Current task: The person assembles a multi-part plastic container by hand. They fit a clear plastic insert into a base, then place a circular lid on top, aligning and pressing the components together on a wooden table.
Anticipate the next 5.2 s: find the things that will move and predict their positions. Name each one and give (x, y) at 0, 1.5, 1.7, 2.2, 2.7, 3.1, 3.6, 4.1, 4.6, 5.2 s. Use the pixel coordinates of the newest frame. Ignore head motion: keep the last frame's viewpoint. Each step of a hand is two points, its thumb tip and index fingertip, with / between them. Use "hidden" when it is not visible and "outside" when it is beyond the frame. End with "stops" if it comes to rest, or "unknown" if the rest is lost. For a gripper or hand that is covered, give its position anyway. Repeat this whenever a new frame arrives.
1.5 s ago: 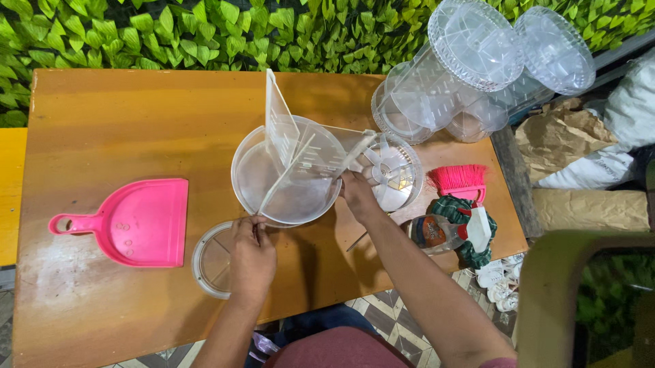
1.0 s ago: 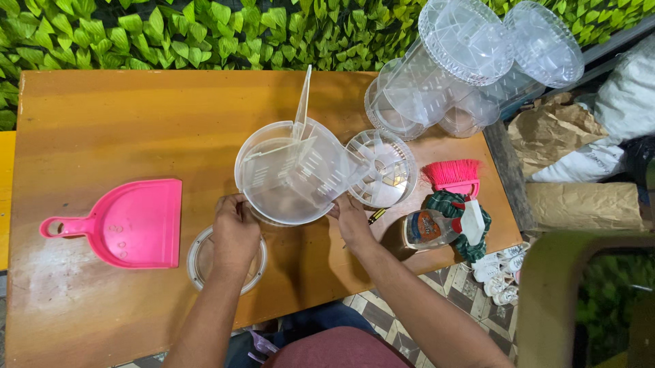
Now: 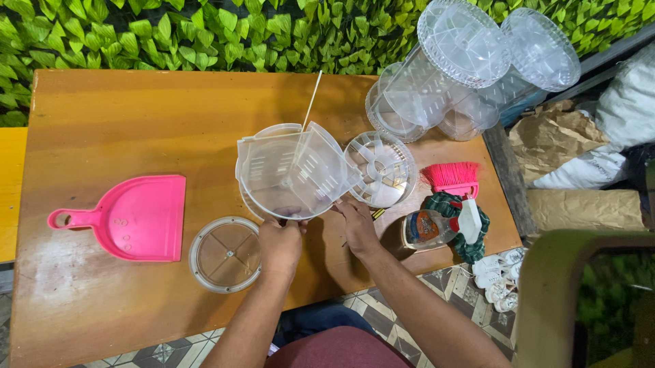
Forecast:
clear plastic organizer base with divider panels: (291, 172) (291, 172) (288, 173) (287, 171) (289, 170) (289, 170) (288, 169) (285, 167) (283, 165) (280, 160)
left hand: (297, 216)/(301, 209) (300, 212)/(318, 210) (299, 211)/(318, 212) (301, 207)/(316, 209) (300, 205)/(314, 206) (300, 205)/(311, 200) (298, 203)/(309, 202) (294, 203)/(307, 201) (295, 202)/(310, 205) (287, 201)/(294, 198)
right hand: (339, 202)/(325, 198) (322, 216)/(321, 212) (322, 215)/(320, 211) (328, 197)/(325, 190) (317, 195)/(317, 181) (316, 194)/(317, 182) (314, 197)/(314, 185) (311, 197)/(310, 185) (316, 198)/(311, 192) (312, 200)/(309, 192)

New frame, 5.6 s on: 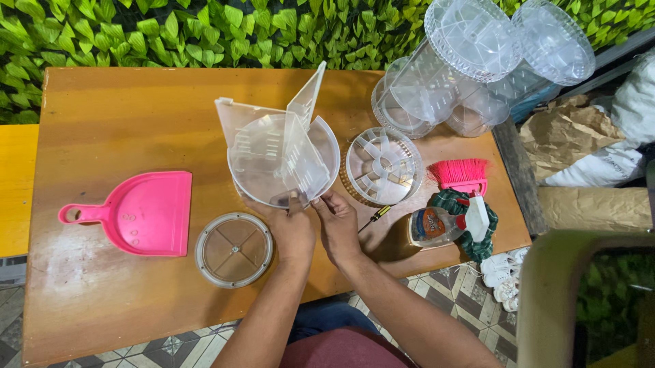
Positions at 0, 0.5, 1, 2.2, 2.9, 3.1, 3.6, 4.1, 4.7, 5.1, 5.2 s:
left hand: (292, 192)/(243, 193) (309, 199)/(239, 194) (316, 197)/(238, 189) (310, 193)/(235, 182) (311, 192)/(236, 181) (312, 192)/(236, 180) (312, 196)/(236, 178) (260, 202)/(227, 189) (296, 231)/(297, 233) (252, 223)/(251, 224) (229, 220)/(228, 221)
right hand: (314, 199)/(310, 191) (316, 198)/(308, 195) (316, 193)/(310, 185) (305, 189)/(301, 182) (307, 193)/(303, 186) (321, 194)/(317, 192) (343, 166)/(337, 172) (339, 181)/(336, 180) (302, 230)/(301, 227) (338, 214)/(336, 210) (349, 208)/(346, 203)

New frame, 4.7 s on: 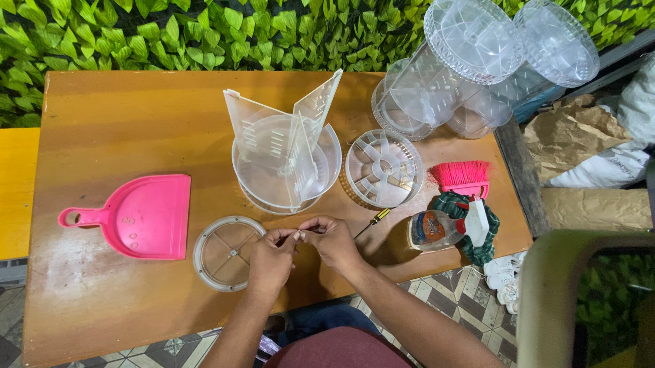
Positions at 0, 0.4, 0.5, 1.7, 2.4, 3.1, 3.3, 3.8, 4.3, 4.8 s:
clear round lid with compartments: (383, 169) (383, 169) (383, 169) (383, 168) (383, 165) (430, 130) (454, 102) (451, 10) (310, 15) (300, 38)
pink plastic dustpan: (142, 217) (142, 217) (142, 217) (144, 219) (135, 231) stops
left hand: (295, 234)/(297, 235) (252, 226)/(251, 227) (229, 223)/(228, 224) (193, 217)/(185, 218) (239, 197)/(240, 202) (243, 170)/(255, 180) (259, 139)/(275, 154) outside (235, 5)/outside (212, 43)/(220, 26)
right hand: (302, 233)/(301, 229) (338, 217)/(336, 213) (349, 210)/(346, 206) (399, 187)/(418, 185) (406, 192)/(410, 195) (457, 159)/(455, 154) (480, 138)/(477, 130) (463, 69)/(502, 41) (380, 86)/(400, 50) (385, 37)/(368, 38)

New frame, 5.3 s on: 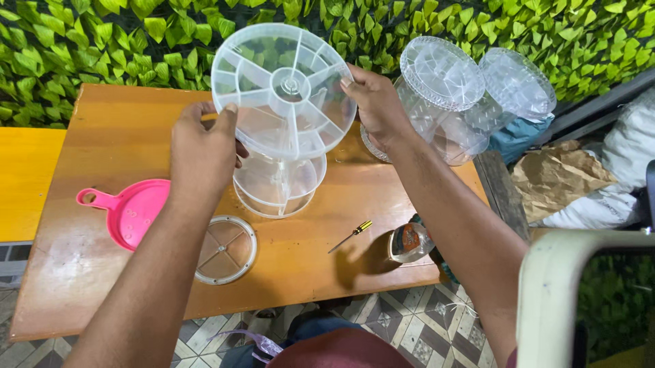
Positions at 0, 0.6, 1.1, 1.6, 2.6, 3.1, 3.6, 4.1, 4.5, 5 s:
clear plastic organizer base with divider panels: (278, 174) (278, 174) (278, 174) (278, 174) (278, 174) (278, 174) (286, 166) (292, 171) stops
clear round lid with compartments: (286, 91) (287, 107) (286, 112) (285, 106) (436, 186) (391, 193) (376, 187) (371, 184) stops
pink plastic dustpan: (138, 213) (138, 213) (138, 213) (138, 213) (138, 213) (138, 213) (138, 213) (138, 213) (138, 213) (152, 209)
left hand: (233, 106)/(226, 112) (243, 135)/(231, 137) (242, 140)/(233, 143) (244, 131)/(233, 135) (350, 170)/(363, 135) (262, 220)/(264, 206) (272, 232)/(270, 216) (276, 233)/(274, 221) (160, 229)/(152, 223) (159, 233)/(157, 234)
right hand: (342, 82)/(330, 69) (338, 91)/(328, 79) (339, 94)/(330, 76) (337, 86)/(326, 72) (483, 219)/(494, 196) (400, 232)/(408, 218) (374, 216)/(378, 205) (365, 219)/(369, 209) (362, 223)/(369, 211) (309, 233)/(314, 224)

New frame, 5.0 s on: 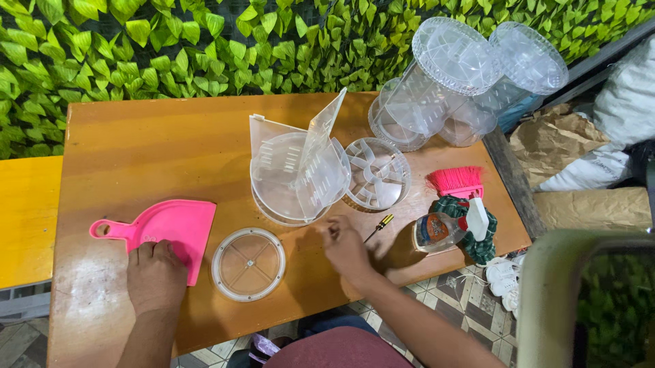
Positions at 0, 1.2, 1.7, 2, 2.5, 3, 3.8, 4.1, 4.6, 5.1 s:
clear plastic organizer base with divider panels: (299, 173) (311, 184) (305, 180) (300, 177) (303, 179) (302, 179) (299, 178) stops
left hand: (168, 248)/(166, 248) (264, 188)/(267, 184) (266, 195)/(267, 195) (275, 203)/(274, 204) (278, 207)/(278, 203) (281, 203)/(283, 201) (278, 209)/(279, 207) (274, 213)/(273, 210) (273, 217)/(272, 213) (275, 205)/(277, 210)
right hand: (324, 232)/(327, 222) (340, 229)/(340, 225) (336, 213)/(331, 215) (339, 200)/(332, 204) (327, 212)/(324, 215) (329, 212)/(325, 214) (328, 207)/(325, 213) (325, 209)/(322, 214) (325, 207)/(322, 213) (332, 204)/(323, 213)

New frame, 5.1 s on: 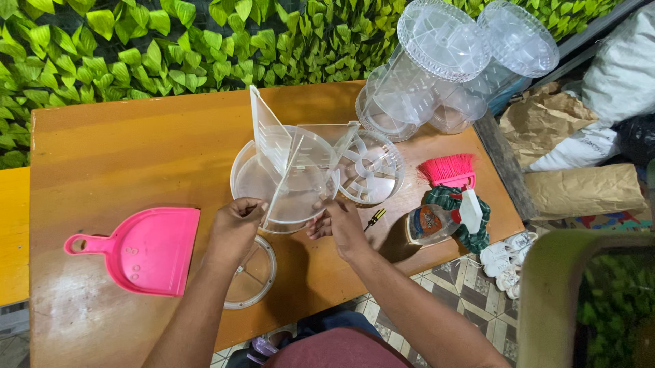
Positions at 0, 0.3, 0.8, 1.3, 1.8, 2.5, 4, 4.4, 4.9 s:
left hand: (265, 203)/(268, 207) (251, 221)/(258, 227) (300, 210)/(307, 213) (292, 212)/(300, 210) (279, 212)/(291, 214) (259, 217)/(270, 214) (130, 272)/(125, 273) (131, 269)/(126, 282) (254, 229)/(246, 222)
right hand: (325, 199)/(316, 208) (337, 187)/(326, 196) (342, 179)/(331, 185) (335, 178)/(325, 178) (323, 189)/(318, 189) (321, 194)/(319, 200) (319, 199)/(312, 197) stops

